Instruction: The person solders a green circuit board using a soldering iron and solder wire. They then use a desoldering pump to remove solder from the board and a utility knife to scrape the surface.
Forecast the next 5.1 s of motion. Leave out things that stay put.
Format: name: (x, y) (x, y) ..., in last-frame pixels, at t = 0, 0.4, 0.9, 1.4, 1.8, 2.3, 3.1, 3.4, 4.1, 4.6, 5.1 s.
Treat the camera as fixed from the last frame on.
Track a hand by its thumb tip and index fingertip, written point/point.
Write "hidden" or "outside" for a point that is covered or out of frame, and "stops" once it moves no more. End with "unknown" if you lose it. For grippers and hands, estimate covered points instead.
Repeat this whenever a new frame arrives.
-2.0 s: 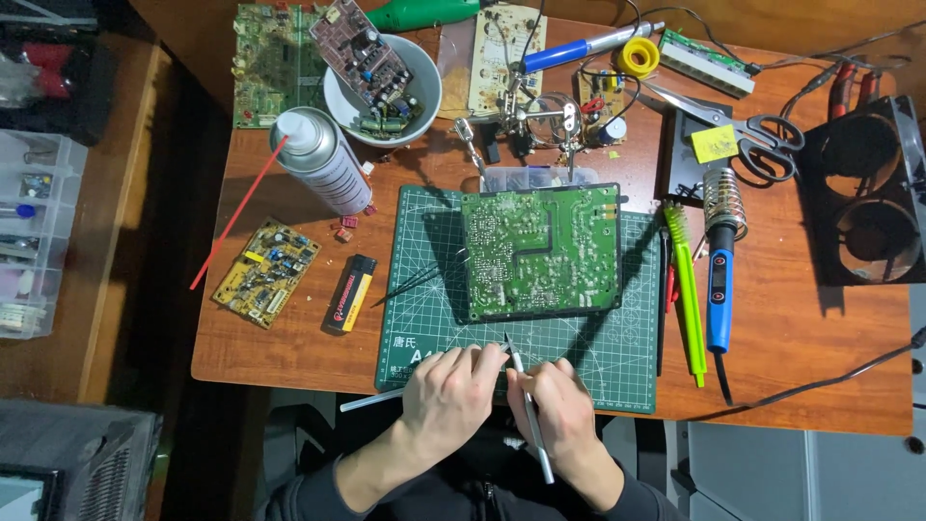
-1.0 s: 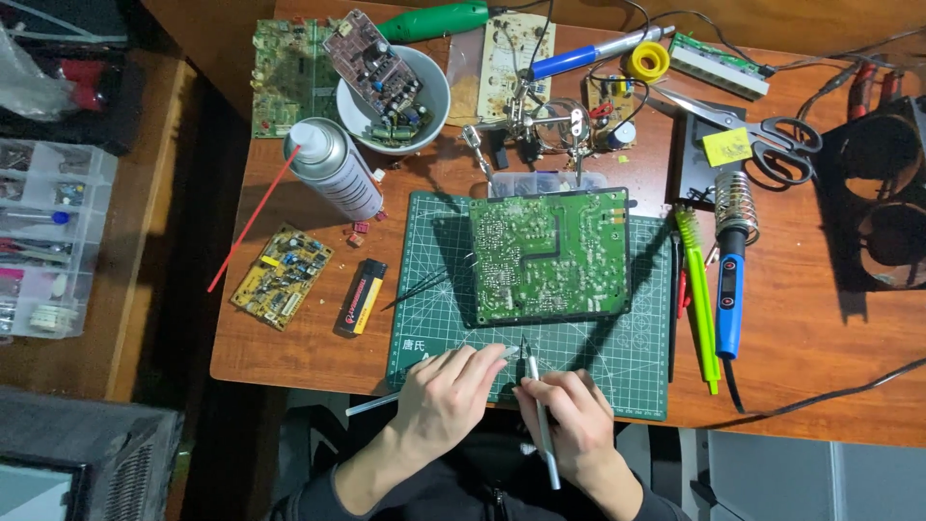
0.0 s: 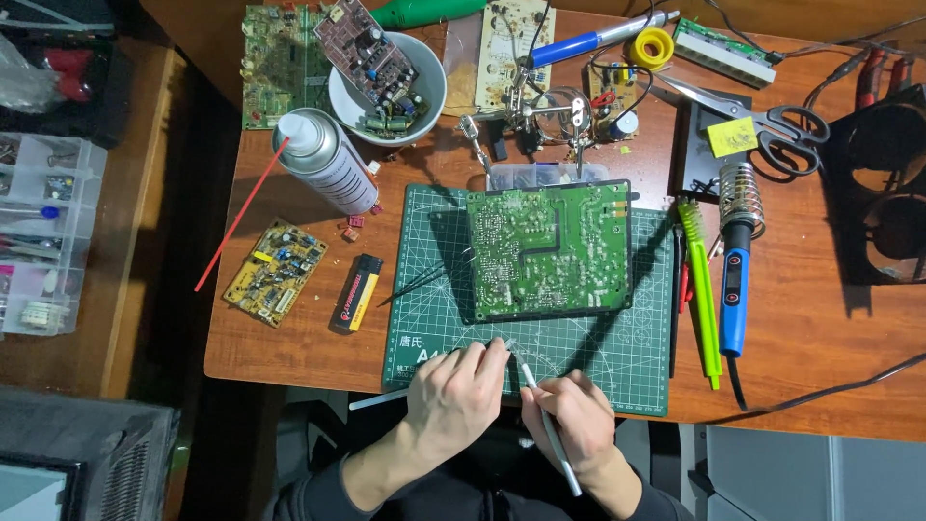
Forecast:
silver craft knife: (544, 420) (542, 418) (542, 408) (550, 418) (552, 423) (550, 420) (546, 417) (541, 411) (549, 408) (545, 398) (554, 404)
right hand: (525, 391)/(537, 402) (523, 390)/(534, 399) (524, 379)/(536, 389) (532, 389)/(547, 403) (535, 393)/(549, 413) (531, 390)/(544, 406) (526, 385)/(537, 396) (524, 374)/(533, 393) (532, 375)/(546, 392) (527, 367)/(543, 381) (532, 373)/(550, 388)

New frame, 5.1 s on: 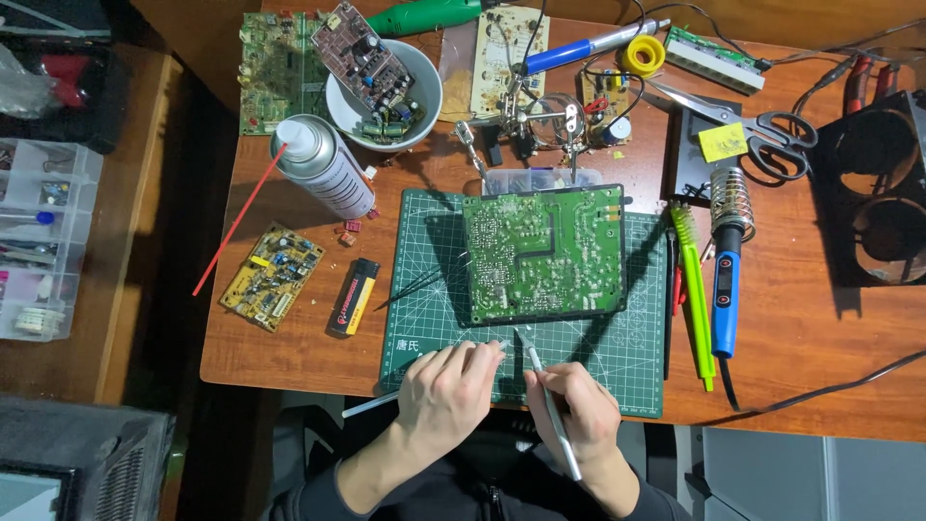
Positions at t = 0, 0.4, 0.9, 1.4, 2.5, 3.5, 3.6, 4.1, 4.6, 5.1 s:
silver craft knife: (550, 407) (553, 423) (547, 420) (552, 426) (583, 421) (591, 429) (592, 426) (600, 428) (576, 422) (542, 420)
translucent glue stick: (382, 399) (382, 401) (382, 397) (376, 396) (370, 354) (440, 349) (440, 349) (376, 354) (376, 395) (382, 398)
black tweezers: (412, 288) (412, 288) (412, 288) (412, 288) (412, 288) (425, 272) (418, 265) (403, 274) stops
left hand: (503, 351)/(493, 353) (503, 351)/(489, 358) (503, 349)/(488, 362) (495, 352)/(493, 347) (483, 343)/(482, 340) (435, 291)/(427, 271) (442, 297)/(434, 277) (487, 345)/(479, 341) (495, 354)/(485, 355) (497, 351)/(480, 369)
right hand: (528, 376)/(546, 390) (533, 391)/(547, 408) (524, 389)/(540, 404) (531, 393)/(546, 411) (564, 393)/(576, 394) (572, 405)/(568, 401) (567, 398)/(567, 399) (585, 403)/(580, 405) (552, 411)/(560, 403) (520, 396)/(531, 403)

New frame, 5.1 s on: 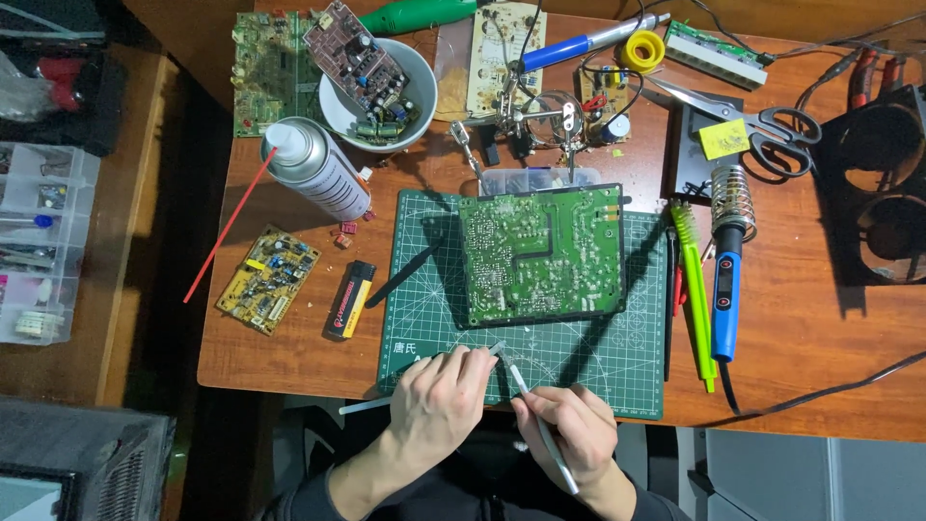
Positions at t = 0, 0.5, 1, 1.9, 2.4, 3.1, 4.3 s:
silver craft knife: (540, 424) (537, 424) (534, 420) (528, 407) (537, 415) (549, 414) (563, 409)
translucent glue stick: (378, 402) (377, 402) (377, 401) (374, 411) (361, 411) (388, 384) (388, 384)
black tweezers: (399, 276) (399, 276) (399, 276) (399, 276) (399, 276) (418, 258) (494, 354)
left hand: (494, 354)/(477, 372) (496, 355)/(481, 367) (497, 357)/(485, 361) (492, 357)/(485, 369) (486, 357)/(472, 363) (423, 284)/(408, 265) (482, 364)/(488, 352)
right hand: (517, 400)/(528, 407) (517, 401)/(529, 410) (514, 400)/(529, 412) (510, 383)/(523, 399) (517, 392)/(530, 402) (528, 395)/(542, 392) (545, 392)/(553, 390)

